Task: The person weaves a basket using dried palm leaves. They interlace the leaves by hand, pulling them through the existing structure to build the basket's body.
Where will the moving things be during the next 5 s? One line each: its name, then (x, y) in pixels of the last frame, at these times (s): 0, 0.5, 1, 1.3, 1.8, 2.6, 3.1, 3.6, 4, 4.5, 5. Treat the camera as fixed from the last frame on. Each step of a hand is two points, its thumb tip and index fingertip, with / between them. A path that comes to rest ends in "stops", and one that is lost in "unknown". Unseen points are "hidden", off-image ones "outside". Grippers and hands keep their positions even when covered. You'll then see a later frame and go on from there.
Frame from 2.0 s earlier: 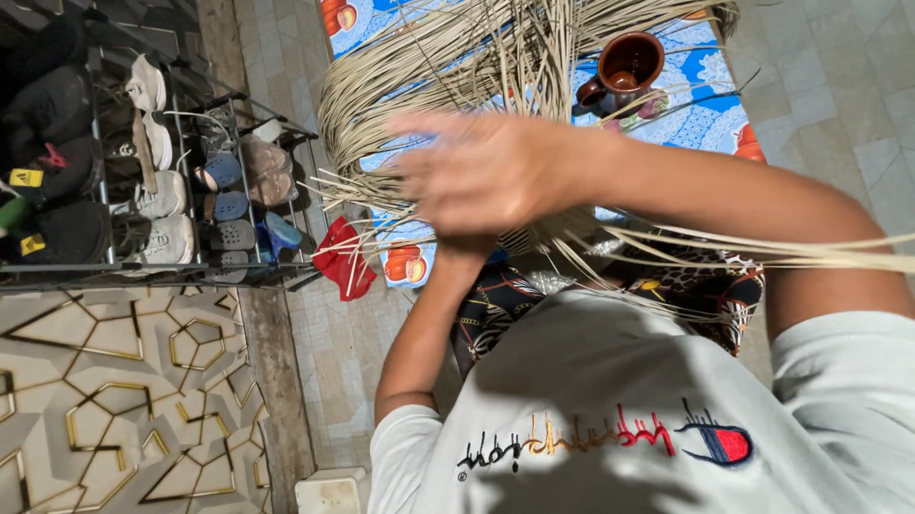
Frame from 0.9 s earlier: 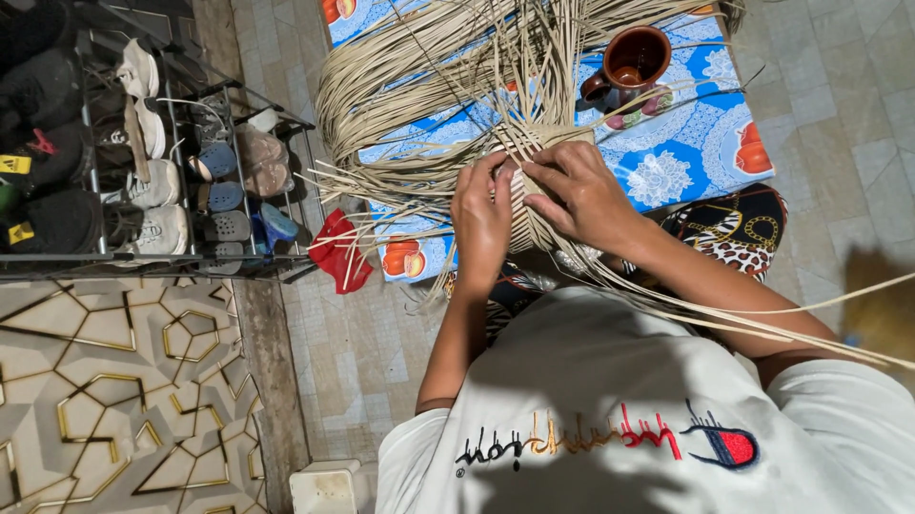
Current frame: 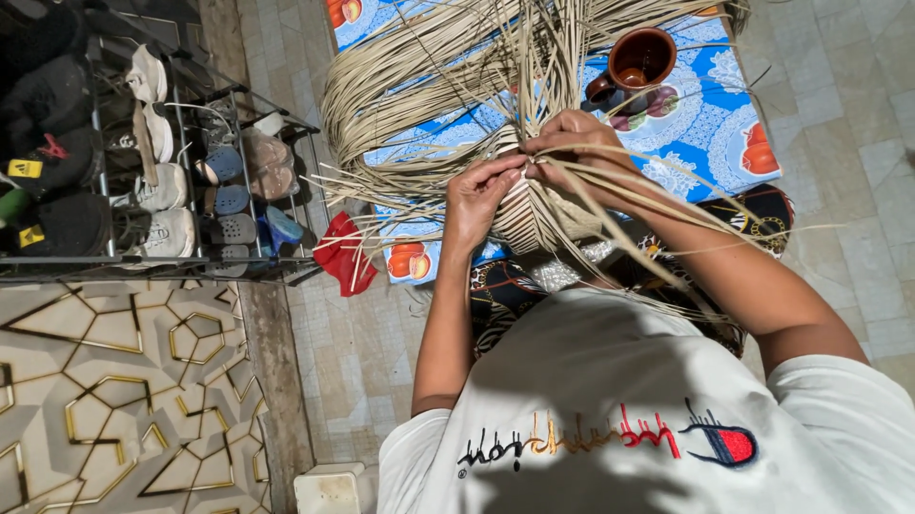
left hand: (528, 173)/(526, 153) (521, 176)/(524, 164) (516, 185)/(517, 181) (525, 191)/(530, 171) (530, 191)/(534, 161) (537, 195)/(534, 168) (540, 208)/(534, 172) (552, 210)/(540, 167) (547, 206)/(541, 168) stops
right hand: (531, 172)/(526, 152) (536, 178)/(533, 174) (531, 158)/(536, 154) (522, 143)/(527, 131) (571, 141)/(568, 155) (542, 154)/(539, 149) (570, 191)/(564, 181) (557, 161)/(560, 158) (517, 134)/(524, 133) (514, 145)/(533, 138) (510, 134)/(527, 133)

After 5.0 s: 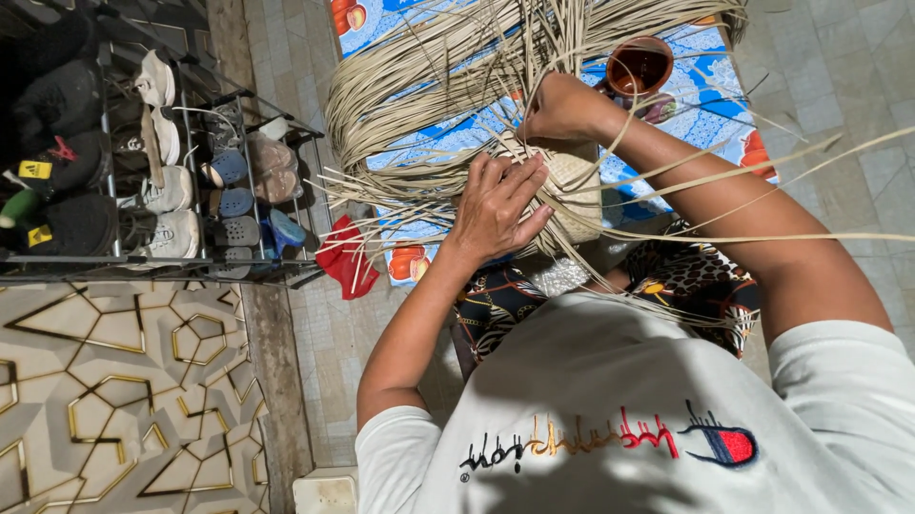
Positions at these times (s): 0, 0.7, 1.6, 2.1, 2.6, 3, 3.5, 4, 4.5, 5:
partly woven palm-leaf basket: (549, 196) (547, 192) (546, 191) (547, 193) (539, 199) (532, 200) (535, 213) stops
left hand: (551, 203)/(543, 170) (542, 202)/(551, 164) (545, 206)/(560, 171) (543, 206)/(558, 169) (507, 221)/(497, 176) (475, 177)/(473, 170) (454, 229)/(451, 252) (483, 146)/(482, 159) (510, 149)/(507, 149) (493, 148)/(504, 149)
right hand: (516, 135)/(533, 134) outside (591, 127)/(592, 132) (640, 115)/(635, 120) (483, 148)/(471, 80) (538, 244)/(521, 220) (774, 362)/(768, 386) (583, 158)/(576, 147) (528, 176)/(512, 167) (511, 180)/(494, 174)

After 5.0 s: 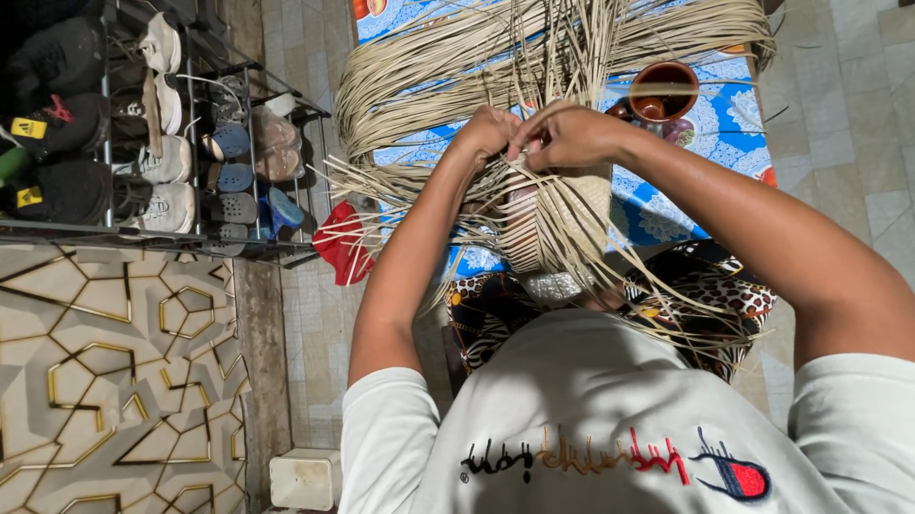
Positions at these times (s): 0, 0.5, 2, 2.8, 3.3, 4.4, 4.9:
left hand: (517, 135)/(528, 137) (521, 134)/(524, 140) (539, 136)/(533, 131) (540, 140)/(534, 135) (538, 138)/(533, 137) (539, 146)/(532, 141) (539, 145)/(533, 140)
right hand: (538, 169)/(520, 161) (509, 182)/(509, 177) unknown

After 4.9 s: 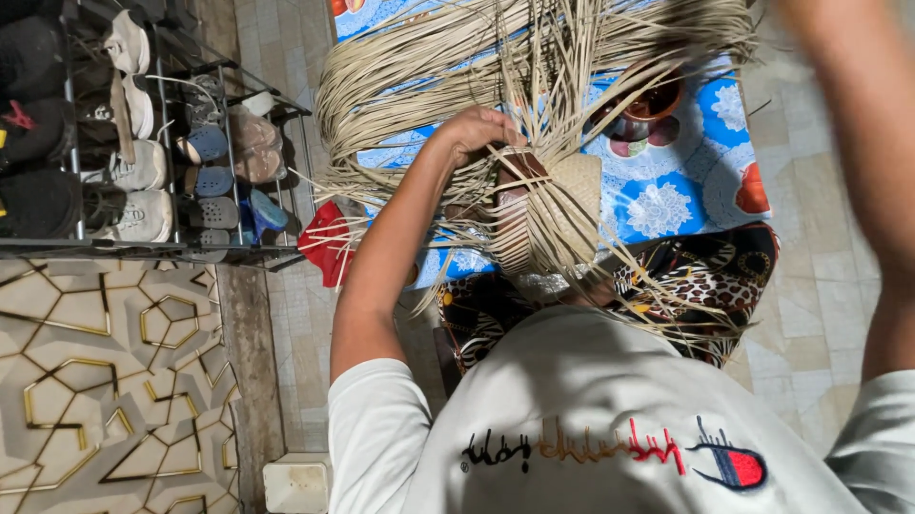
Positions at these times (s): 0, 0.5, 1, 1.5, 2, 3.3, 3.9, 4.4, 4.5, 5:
partly woven palm-leaf basket: (548, 211) (547, 205) (542, 200) (550, 200) (552, 205) (551, 196) stops
left hand: (524, 141)/(519, 136) (517, 125)/(515, 123) (514, 163)/(506, 165) (520, 177)/(531, 161) (528, 177)/(513, 176) (499, 167)/(493, 160) (524, 164)/(498, 159) (525, 162)/(502, 162) (525, 162)/(503, 163) (524, 163)/(515, 166)

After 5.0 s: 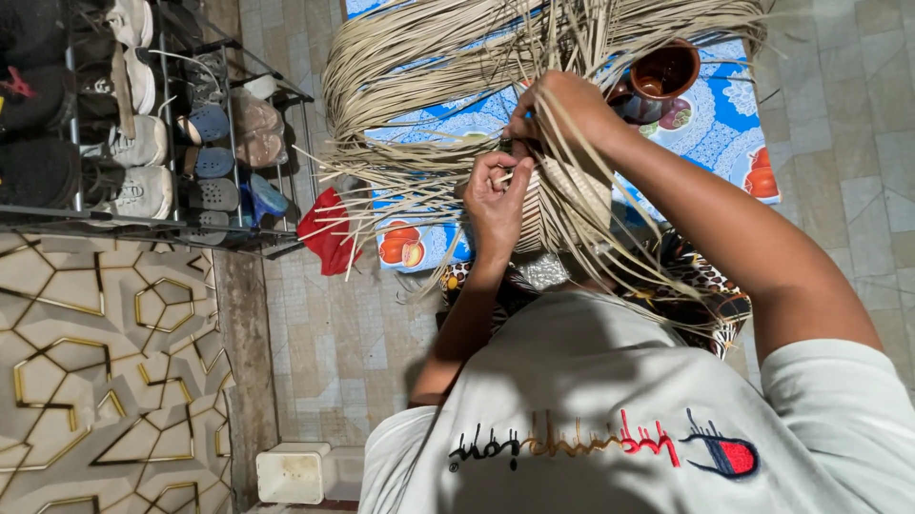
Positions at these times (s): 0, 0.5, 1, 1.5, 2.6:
partly woven palm-leaf basket: (558, 196) (559, 196) (561, 198) (572, 197) (579, 199)
left hand: (526, 163)/(517, 166) (530, 162)/(531, 153) (516, 181)/(534, 167) (538, 193)/(549, 183) (538, 194)/(567, 171)
right hand: (500, 124)/(513, 127) (507, 134)/(516, 137) (558, 121)/(558, 120) (590, 211)/(583, 201) (549, 122)/(555, 132)

